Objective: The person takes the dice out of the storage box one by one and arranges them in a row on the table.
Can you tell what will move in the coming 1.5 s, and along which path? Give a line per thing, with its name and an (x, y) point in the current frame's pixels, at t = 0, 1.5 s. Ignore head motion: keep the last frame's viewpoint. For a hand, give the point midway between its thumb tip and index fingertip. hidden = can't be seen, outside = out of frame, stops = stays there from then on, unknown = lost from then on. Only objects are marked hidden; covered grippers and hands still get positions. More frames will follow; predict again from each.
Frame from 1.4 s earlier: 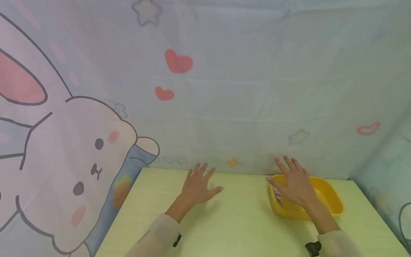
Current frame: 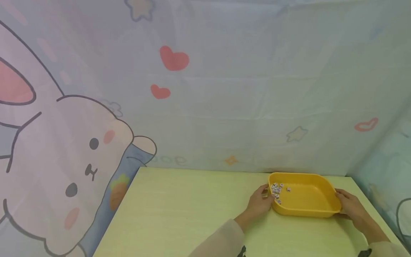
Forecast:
yellow plastic storage box: (304, 195) (240, 187)
left hand: (267, 186) (207, 180)
right hand: (326, 186) (263, 180)

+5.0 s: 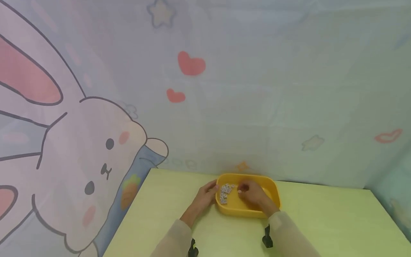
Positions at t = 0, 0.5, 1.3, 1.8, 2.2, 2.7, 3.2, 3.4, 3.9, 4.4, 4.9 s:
small white die: (240, 191) (239, 190) (238, 192) (237, 194) (238, 193) (236, 198) (228, 241) (226, 247) stops
right hand: (235, 189) (235, 187) (235, 189) (234, 191) (233, 189) (231, 194) (224, 234) (223, 241) (223, 242) (220, 228) (223, 194)

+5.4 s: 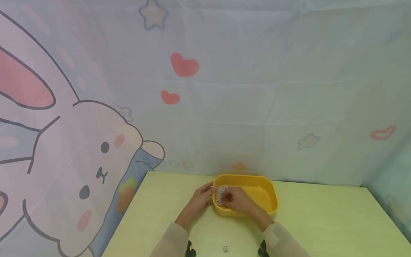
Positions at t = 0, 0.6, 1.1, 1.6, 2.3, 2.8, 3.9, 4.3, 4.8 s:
small white die: hidden hidden hidden hidden (227, 200) (233, 232) (230, 247) stops
right hand: (219, 197) (220, 198) (221, 199) (220, 197) (224, 197) (229, 226) (227, 242) stops

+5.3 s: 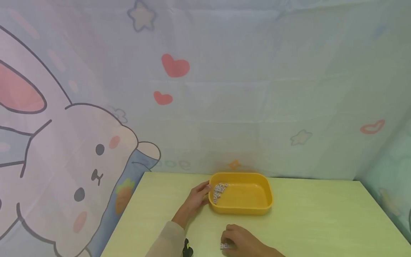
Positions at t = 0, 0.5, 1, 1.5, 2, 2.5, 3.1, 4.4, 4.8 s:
right hand: (220, 242) (219, 241) (221, 213) (217, 192) (213, 196) (213, 197) (213, 197) (230, 233) (227, 239)

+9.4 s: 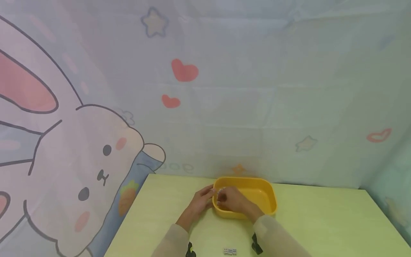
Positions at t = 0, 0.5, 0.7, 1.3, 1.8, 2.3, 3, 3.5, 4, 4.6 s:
small white die: (219, 203) (221, 199) (221, 198) (234, 220) (244, 246) (238, 253) stops
right hand: (216, 197) (218, 196) (221, 194) (231, 215) (240, 238) (235, 246) (232, 247) (231, 236) (232, 191) (229, 188)

